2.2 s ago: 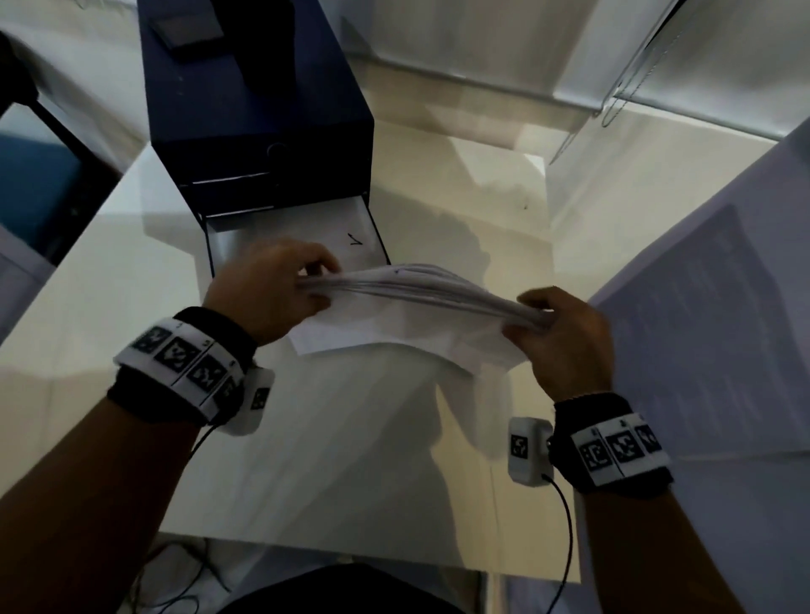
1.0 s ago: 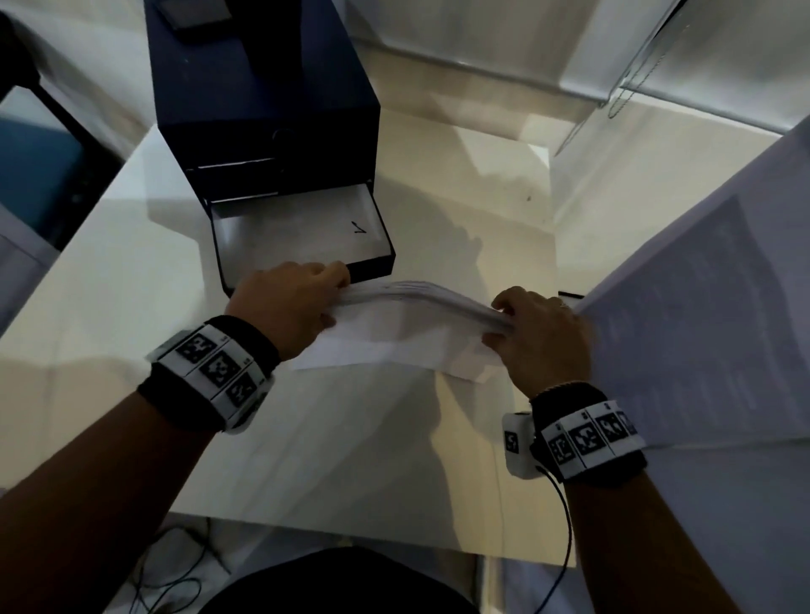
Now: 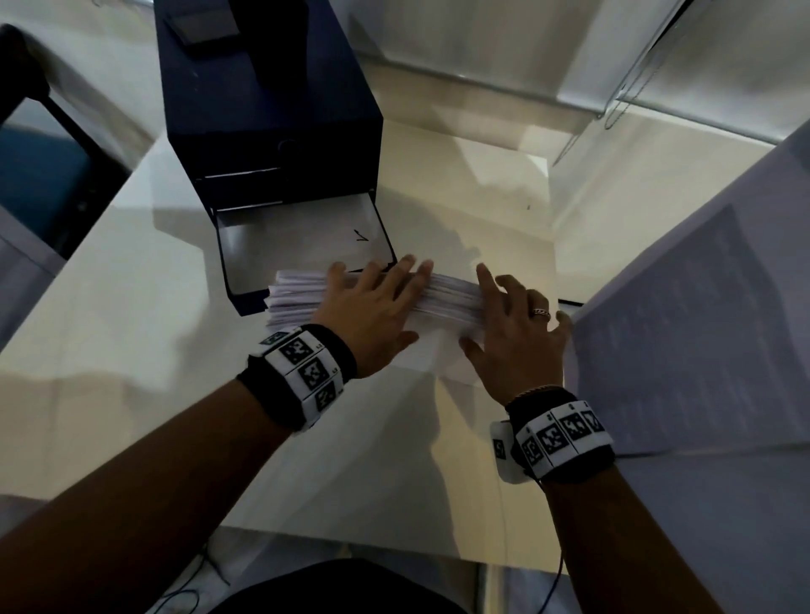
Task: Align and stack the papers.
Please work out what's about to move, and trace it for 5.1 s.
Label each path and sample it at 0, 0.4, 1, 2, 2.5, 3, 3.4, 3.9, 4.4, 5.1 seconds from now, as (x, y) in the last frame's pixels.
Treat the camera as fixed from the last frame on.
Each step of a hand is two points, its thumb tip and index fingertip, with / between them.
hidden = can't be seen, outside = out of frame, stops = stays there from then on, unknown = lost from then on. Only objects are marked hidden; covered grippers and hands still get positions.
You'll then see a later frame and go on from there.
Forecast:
stack of white papers: (418, 317) (427, 332) (423, 258) (403, 267) (451, 276) (451, 188) (411, 237) (413, 258) (405, 298) (404, 290)
left hand: (421, 334)/(427, 262) (401, 315)/(414, 287) (350, 245)/(355, 239) (329, 272)/(337, 255) (363, 241)/(368, 231) (334, 213)/(334, 179) (334, 272)/(313, 235) (351, 296)/(354, 255) (358, 330)/(346, 320) (306, 209)/(305, 187)
right hand: (462, 343)/(486, 273) (466, 355)/(491, 291) (481, 309)/(548, 302) (468, 303)/(474, 270) (468, 334)/(445, 312) (486, 265)/(489, 250) (466, 295)/(478, 274) (474, 279)/(477, 274) (455, 303)/(466, 294) (521, 247)/(508, 229)

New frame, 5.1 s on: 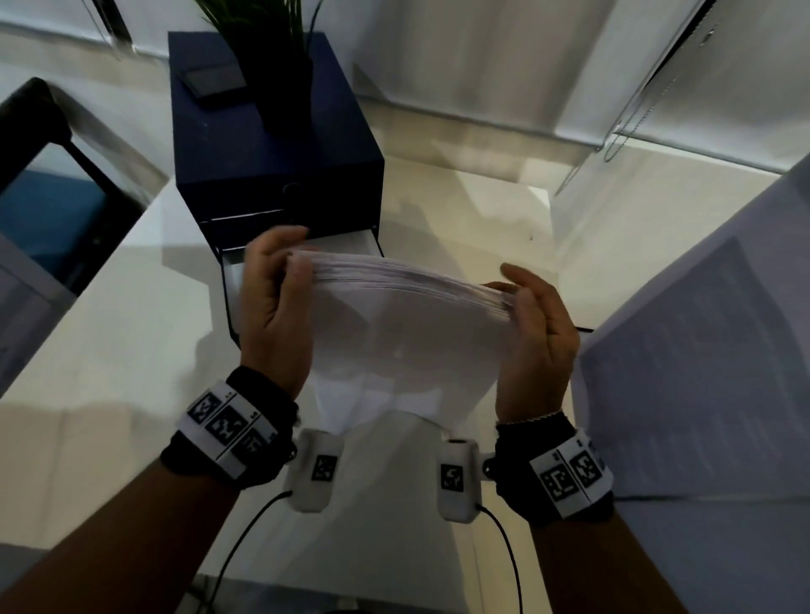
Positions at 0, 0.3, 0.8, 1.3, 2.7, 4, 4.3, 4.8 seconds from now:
stack of white papers: (402, 335) (401, 329) (405, 315) (427, 350) (429, 329) (430, 335) (431, 335) (419, 307)
left hand: (304, 257)/(304, 235) (358, 333)/(348, 306) (359, 367)/(343, 342) (369, 389)/(358, 343) (343, 258)/(359, 249) (385, 348)/(380, 305) (390, 338)/(382, 295) (425, 298)/(406, 191)
right hand: (521, 291)/(507, 272) (436, 361)/(454, 345) (437, 390)/(445, 370) (470, 392)/(472, 378) (541, 297)/(524, 286) (468, 356)/(498, 314) (473, 339)/(496, 303) (450, 304)/(454, 298)

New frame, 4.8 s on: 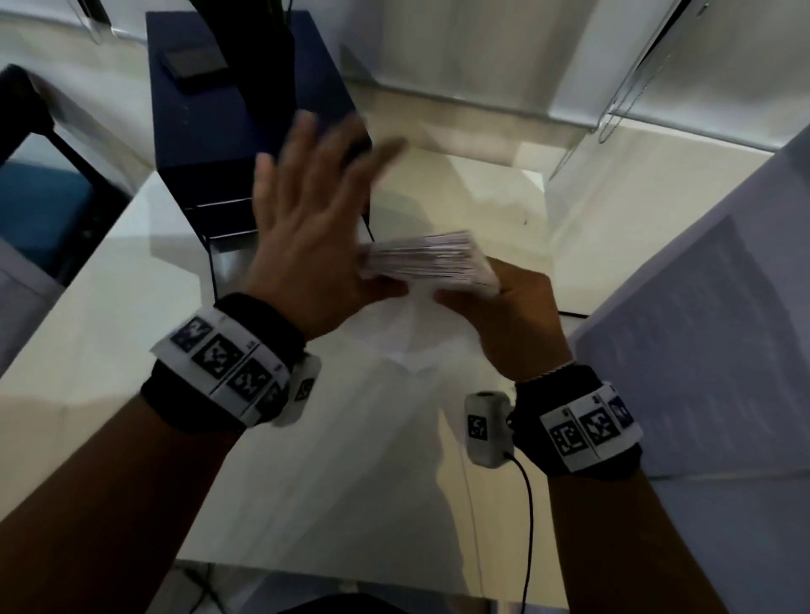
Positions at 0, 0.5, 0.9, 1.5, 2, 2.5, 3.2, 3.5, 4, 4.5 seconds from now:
stack of white papers: (408, 289) (385, 319) (387, 326) (377, 346) (372, 349) (393, 255) (377, 339) (382, 351) (386, 351) (355, 332)
left hand: (413, 279)/(391, 169) (296, 295)/(287, 272) (303, 334)/(283, 318) (315, 334)/(304, 307) (318, 345)/(307, 333) (319, 319)/(259, 270) (339, 323)/(330, 314) (332, 346)/(320, 325) (360, 347)/(349, 315) (307, 344)/(306, 329)
right hand: (439, 285)/(443, 279) (485, 322)/(545, 295) (469, 357)/(487, 335) (446, 360)/(458, 321) (395, 345)/(392, 315) (448, 286)/(446, 270) (465, 317)/(485, 311) (458, 358)/(477, 334) (459, 354)/(478, 335) (418, 327)/(431, 332)

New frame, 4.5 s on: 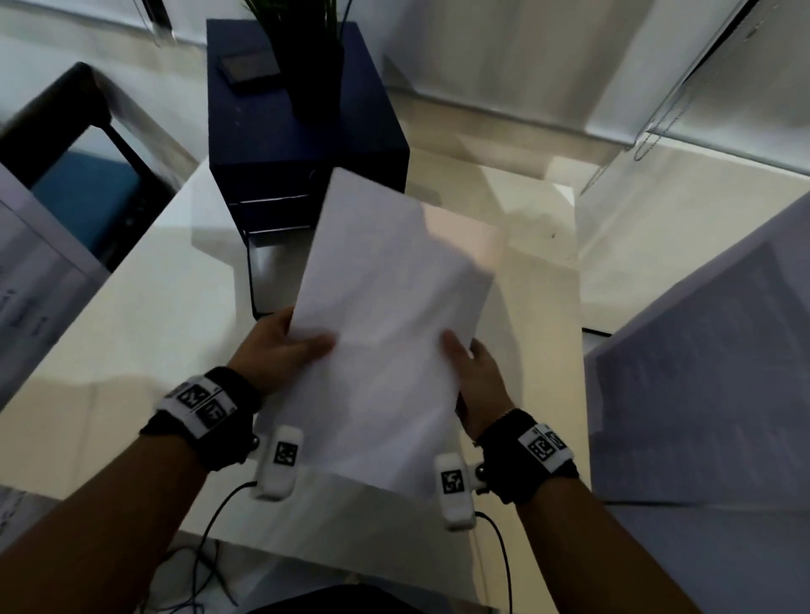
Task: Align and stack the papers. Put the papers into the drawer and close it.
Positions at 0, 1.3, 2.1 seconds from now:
stack of white papers: (382, 332) (326, 273) (328, 266)
left hand: (337, 340)/(335, 326) (278, 273)/(277, 286) (284, 302)/(281, 277)
right hand: (443, 331)/(454, 338) (403, 273)/(395, 282) (385, 282)/(387, 272)

